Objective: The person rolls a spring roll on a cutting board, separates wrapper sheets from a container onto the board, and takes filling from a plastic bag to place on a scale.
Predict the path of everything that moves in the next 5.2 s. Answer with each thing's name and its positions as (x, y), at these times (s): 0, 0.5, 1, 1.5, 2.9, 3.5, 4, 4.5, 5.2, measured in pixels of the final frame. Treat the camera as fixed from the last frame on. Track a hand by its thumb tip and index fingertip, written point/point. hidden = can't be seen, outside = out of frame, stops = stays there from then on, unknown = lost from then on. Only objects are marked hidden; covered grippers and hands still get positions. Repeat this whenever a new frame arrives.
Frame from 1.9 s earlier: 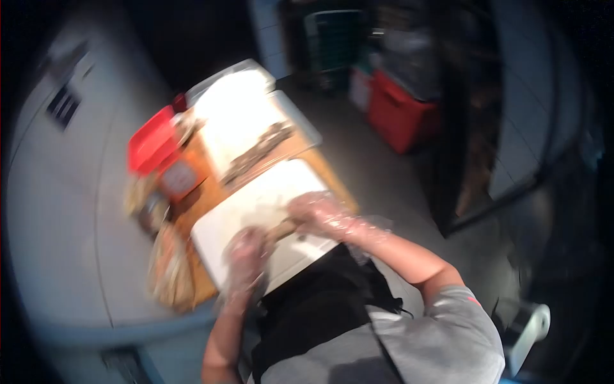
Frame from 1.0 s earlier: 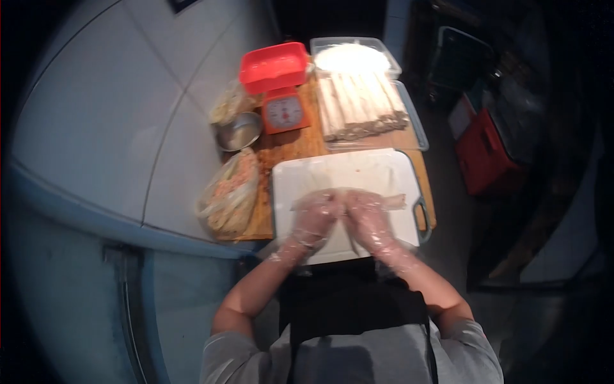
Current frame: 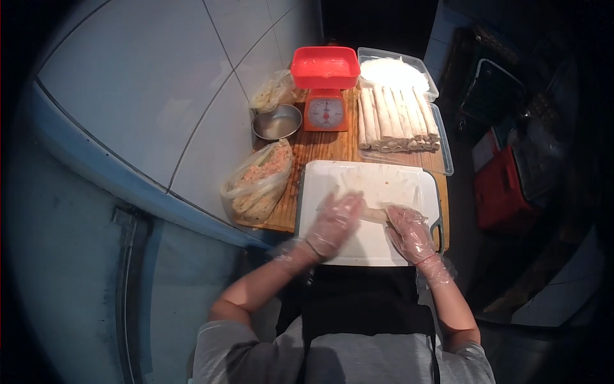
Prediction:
spring roll: (369, 214) (376, 216) (379, 213) (377, 214) (382, 217) (373, 212) (380, 210) (380, 206) (387, 210)
left hand: (357, 227)/(360, 204) (321, 204)/(328, 197) (319, 190)/(312, 187) (334, 199)/(322, 184) (345, 219)/(334, 190) (337, 205)/(349, 187) (339, 198)/(350, 171) (340, 209)/(348, 193) (362, 212)/(372, 199)
right hand: (391, 231)/(389, 209) (343, 214)/(339, 206) (344, 208)/(341, 197) (342, 211)/(338, 200) (348, 225)/(341, 209) (365, 193)/(359, 179) (373, 211)/(370, 207) (366, 207)/(366, 201) (402, 215)/(398, 206)

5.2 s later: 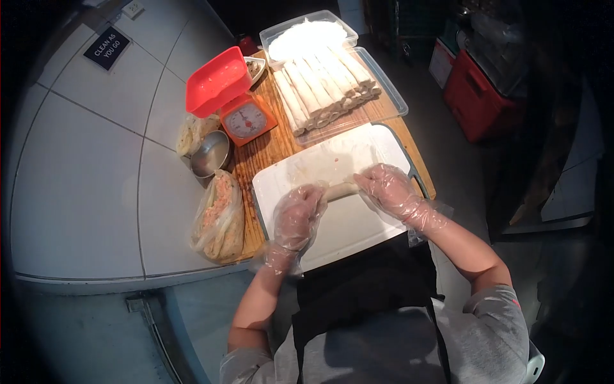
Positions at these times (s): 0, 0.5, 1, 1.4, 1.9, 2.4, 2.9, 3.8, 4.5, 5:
spring roll: (345, 190) (341, 193) (310, 208) (331, 196) (334, 197) (343, 195) (342, 182) (339, 176) (331, 173) (331, 162)
left hand: (320, 205)/(322, 189) (327, 208)/(327, 184) (340, 228)/(328, 194) (329, 233)/(309, 196) (327, 229)/(303, 196) (349, 240)/(339, 205) (329, 195)/(332, 177) (335, 187)/(342, 173) (314, 188)/(316, 167) (319, 183)/(323, 156)
right hand: (366, 187)/(356, 180) (367, 190)/(360, 183) (195, 177)/(208, 168) (297, 158)/(286, 146) (320, 195)/(309, 162) (348, 239)/(343, 192) (346, 186)/(348, 182) (351, 185)/(345, 174) (336, 180)/(330, 172) (341, 170)/(335, 163)

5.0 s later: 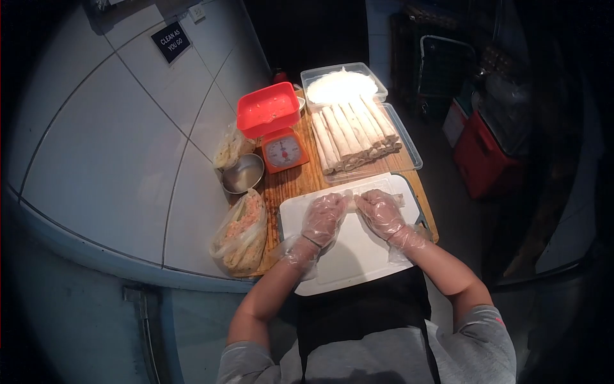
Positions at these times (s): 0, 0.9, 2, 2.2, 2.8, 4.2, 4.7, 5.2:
spring roll: (354, 201) (356, 185) (346, 186) (359, 190) (362, 195) (358, 193) (361, 197) (361, 212)
left hand: (341, 217)/(349, 194) (352, 196)/(351, 177) (331, 191)/(334, 174) (331, 194)/(335, 175) (368, 187)/(353, 151) (378, 189)/(348, 137) (378, 190)/(356, 137) (364, 164)/(368, 152)
right hand: (362, 209)/(358, 201) (359, 194)/(356, 185) (358, 203)/(356, 173) (338, 232)/(332, 196) (371, 178)/(356, 179) (353, 200)/(349, 188) (357, 204)/(350, 185) (343, 226)/(337, 189)

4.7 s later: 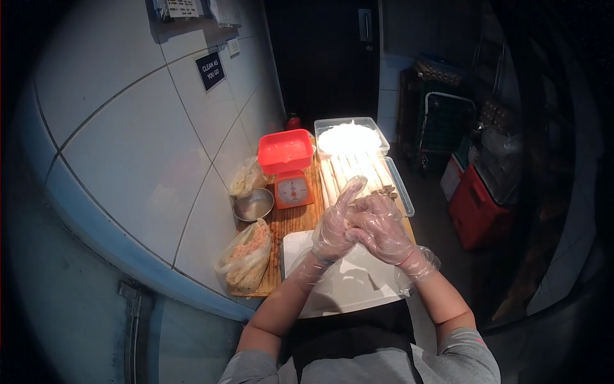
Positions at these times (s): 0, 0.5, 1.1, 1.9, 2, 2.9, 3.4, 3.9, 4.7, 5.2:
spring roll: (357, 228) (356, 241) (360, 255) (364, 268) (365, 271) (360, 266) (363, 261) (358, 255) (361, 263) (361, 271)
left hand: (371, 224)/(358, 181) (362, 201)/(366, 194) (338, 223)/(337, 210) (317, 215)/(364, 232) (329, 227)/(362, 233) (333, 241)/(344, 233) (338, 242)/(340, 224) (345, 241)/(341, 224) (342, 251)/(341, 237) (330, 229)/(364, 235)
right hand: (354, 234)/(349, 218) (340, 253)/(338, 223) (339, 250)/(337, 241) (349, 261)/(331, 238) (352, 262)/(330, 241) (342, 267)/(332, 251) (340, 249)/(339, 243) (341, 247)/(348, 223) (336, 255)/(327, 241) (336, 260)/(327, 249)

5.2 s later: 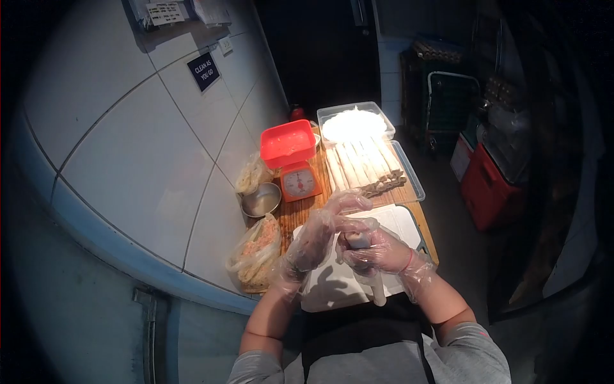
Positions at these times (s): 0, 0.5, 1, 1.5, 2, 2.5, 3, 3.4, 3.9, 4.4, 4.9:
spring roll: (368, 263) (367, 249) (362, 254) (358, 246) (351, 246) (351, 241) (344, 242) (347, 241) (378, 159) (376, 153) (374, 149)
left hand: (333, 222)/(370, 225) (351, 285)/(366, 248) (354, 271)/(351, 233) (365, 251)/(367, 236) (378, 248)/(378, 235) (373, 245)/(372, 230) (332, 254)/(330, 241) (330, 249)/(312, 218) (311, 240)/(302, 223) (308, 240)/(303, 227) (309, 241)/(305, 229)
right hand: (342, 253)/(333, 242) (345, 239)/(351, 232) (419, 220)/(418, 214) (394, 246)/(393, 223) (392, 242)/(392, 217) (378, 241)/(372, 231) (371, 245)/(367, 234) (344, 253)/(340, 243) (372, 153)/(378, 155) (367, 140)/(373, 131) (364, 133)/(370, 124)

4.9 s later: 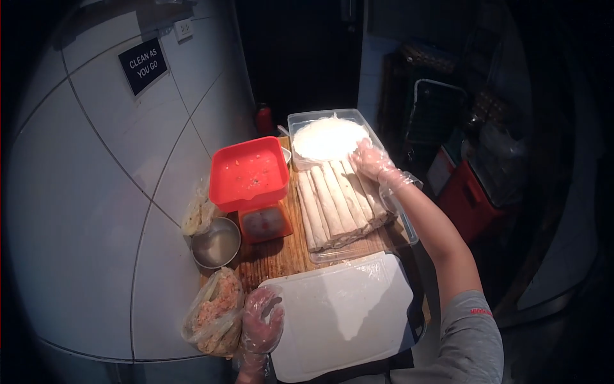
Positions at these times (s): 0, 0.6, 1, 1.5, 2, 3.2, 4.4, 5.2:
clear plastic container: (332, 137) (332, 137) (332, 137) (332, 137) (330, 135) (349, 126) (327, 324) (336, 316)
stack of white wrapper sheets: (330, 139) (332, 138) (332, 139) (337, 134) (328, 140) (361, 134) (333, 324) (337, 337)
left hand: (281, 310)/(275, 293) (270, 310)/(271, 295) (271, 310)/(271, 295) (272, 310)/(270, 295) (273, 309)/(272, 296) (280, 307)/(278, 293) (330, 373)/(311, 358) (323, 350)/(309, 323)
right hand: (350, 155)/(358, 143) (303, 158)/(307, 155) (314, 161)/(314, 150) (328, 136)/(330, 134) (317, 159)/(320, 152) (393, 149)/(391, 147) (379, 367)/(374, 347) (362, 340)/(348, 325)

